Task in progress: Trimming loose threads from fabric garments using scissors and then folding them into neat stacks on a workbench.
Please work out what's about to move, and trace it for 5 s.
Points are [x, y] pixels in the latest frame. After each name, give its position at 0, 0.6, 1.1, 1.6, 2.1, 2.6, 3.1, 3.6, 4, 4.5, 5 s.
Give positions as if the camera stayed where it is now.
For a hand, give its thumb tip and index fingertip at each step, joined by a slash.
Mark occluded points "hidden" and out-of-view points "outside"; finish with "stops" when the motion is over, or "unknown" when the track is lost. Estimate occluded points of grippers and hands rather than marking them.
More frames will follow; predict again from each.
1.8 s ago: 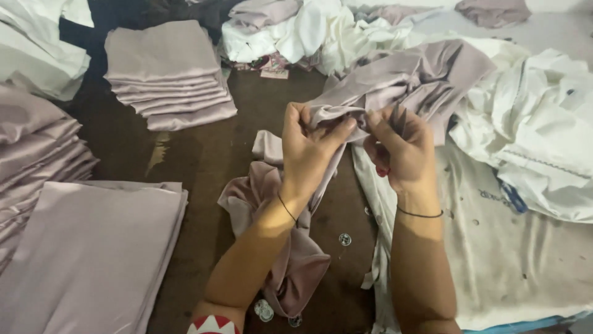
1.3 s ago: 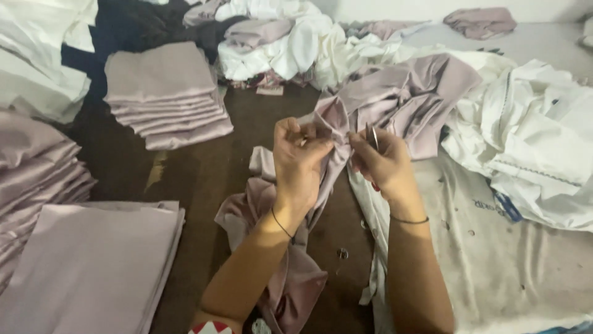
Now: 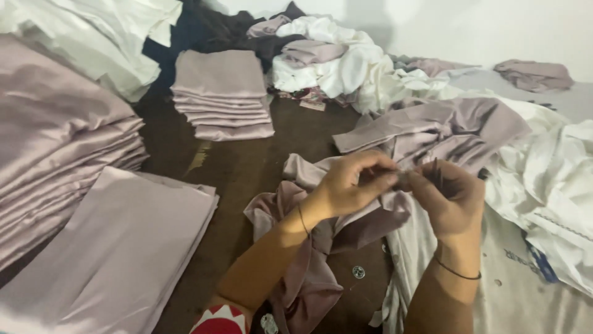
metal thread snips: [435, 178] [440, 175] [405, 180] [405, 180] [404, 178] [405, 177] [402, 203] [400, 203] [400, 206] [400, 205] [415, 197]
left hand: [397, 177]/[400, 167] [378, 161]/[377, 153] [384, 170]/[384, 162] [386, 176]/[386, 167] [387, 172]/[387, 163] [386, 175]/[386, 166] [380, 194]/[385, 194] [377, 197]/[380, 195] [377, 201]/[381, 200] [380, 204]/[385, 200] [381, 202]/[386, 200]
right hand: [402, 173]/[407, 179] [427, 166]/[410, 161] [394, 189]/[403, 173] [397, 186]/[404, 173] [394, 184]/[403, 174] [396, 182]/[404, 175] [398, 213]/[400, 195] [397, 216]/[399, 198] [393, 217]/[395, 200] [397, 215]/[399, 202] [412, 203]/[410, 185]

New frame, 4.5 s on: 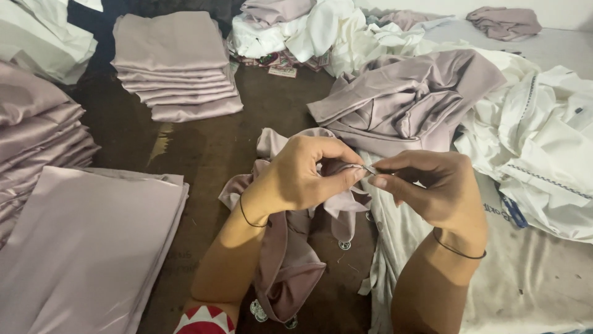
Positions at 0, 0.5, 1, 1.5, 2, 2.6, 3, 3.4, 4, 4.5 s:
metal thread snips: [382, 172] [397, 162] [379, 174] [376, 176] [388, 163] [410, 169] [415, 156] [395, 179] [418, 146] [413, 161]
left hand: [361, 174]/[366, 168] [362, 172]/[367, 169] [357, 169]/[360, 174] [358, 172]/[361, 175] [352, 164]/[366, 160] [321, 158]/[353, 135] [346, 151]/[356, 112] [352, 174]/[369, 124] [367, 159]/[371, 156] [362, 151]/[367, 153]
right hand: [379, 182]/[380, 169] [395, 169]/[391, 150] [378, 186]/[372, 167] [375, 182]/[376, 173] [383, 171]/[380, 157] [369, 173]/[367, 165] [374, 158]/[382, 141] [349, 186]/[351, 167] [394, 132]/[380, 142] [376, 151]/[392, 123]

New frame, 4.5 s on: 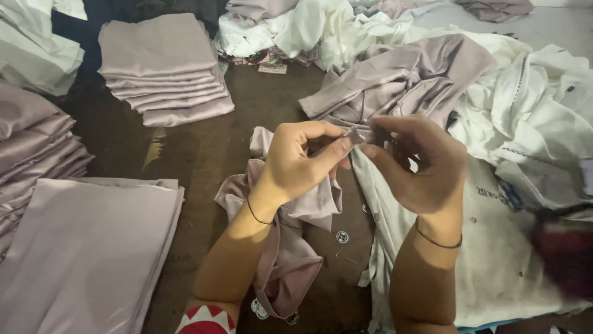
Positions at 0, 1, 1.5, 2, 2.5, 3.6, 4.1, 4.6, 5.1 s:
metal thread snips: [400, 150] [385, 150] [396, 155] [388, 157] [382, 159] [380, 166] [402, 164] [409, 153] [405, 163]
left hand: [350, 143]/[354, 145] [350, 141]/[354, 139] [347, 141]/[349, 140] [346, 143]/[353, 147] [348, 142]/[352, 156] [351, 148]/[350, 167] [349, 146]/[347, 167] [342, 148]/[348, 137] [354, 160]/[354, 141]
right hand: [363, 143]/[377, 114] [360, 139]/[369, 134] [363, 152]/[376, 138] [360, 159]/[370, 142] [359, 161]/[366, 149] [360, 171]/[369, 159] [375, 162]/[379, 153] [377, 160]/[380, 133] [368, 158]/[378, 157]

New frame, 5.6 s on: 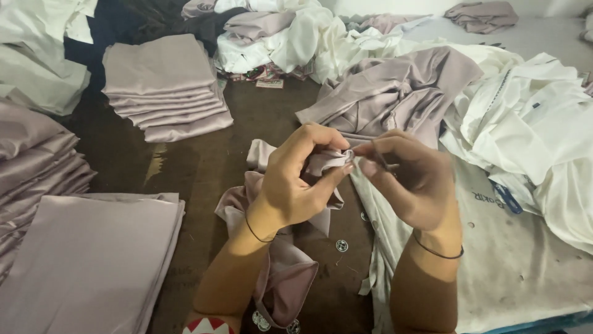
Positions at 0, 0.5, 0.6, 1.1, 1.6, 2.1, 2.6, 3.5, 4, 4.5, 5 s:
metal thread snips: [385, 163] [387, 154] [385, 152] [384, 152] [396, 158] [390, 152] [397, 155] [371, 159] stops
left hand: [348, 165]/[341, 149] [339, 154]/[342, 132] [340, 150]/[341, 126] [337, 147]/[337, 132] [336, 142]/[332, 133] [330, 138]/[326, 131] [322, 132]/[317, 127] [331, 142]/[321, 140] [332, 142]/[319, 146] stops
right hand: [362, 163]/[357, 152] [367, 159]/[362, 160] [360, 155]/[355, 158] [353, 161]/[355, 147] [361, 149]/[365, 148] [360, 154]/[355, 147] [380, 148]/[365, 130] [352, 156]/[358, 142] [347, 162]/[355, 147] stops

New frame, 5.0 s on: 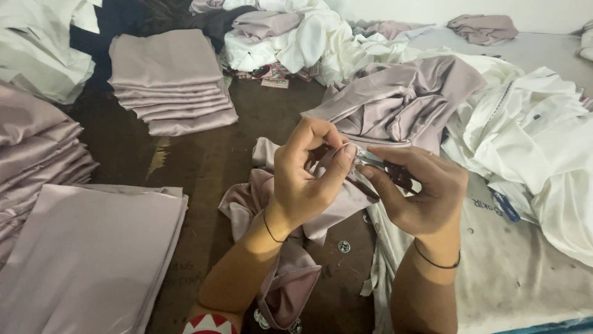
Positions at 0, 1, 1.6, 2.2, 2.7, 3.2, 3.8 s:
metal thread snips: [385, 169] [400, 171] [389, 163] [404, 152] [454, 134] [437, 208] [419, 287]
mauve satin garment: [290, 236] [290, 237] [301, 228] [301, 224] [305, 225] [337, 209] [328, 223]
left hand: [347, 150]/[335, 151] [353, 150]/[342, 153] [363, 162]/[363, 157] [337, 132]/[340, 139] [354, 154]/[356, 144] [314, 289]/[302, 247] [336, 277]/[345, 278]
right hand: [361, 164]/[370, 151] [364, 174]/[372, 159] [353, 170]/[366, 149] [363, 155]/[369, 143] [424, 138]/[429, 136] [450, 143]/[465, 146] [389, 279]/[407, 240]

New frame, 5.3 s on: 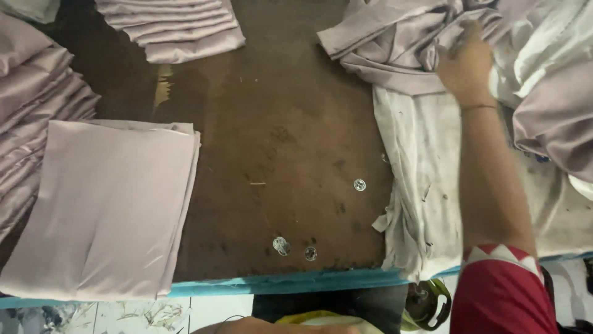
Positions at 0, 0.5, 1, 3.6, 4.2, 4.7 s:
metal thread snips: hidden hidden hidden [542, 108] [443, 173] [448, 174]
mauve satin garment: [417, 42] [433, 43] [431, 65] [380, 102] [339, 125] [336, 130]
right hand: [443, 48]/[463, 23] [388, 54]/[386, 45] [373, 154]/[366, 153] [493, 109]/[489, 103] [432, 165]/[428, 181] [436, 167]/[431, 178]

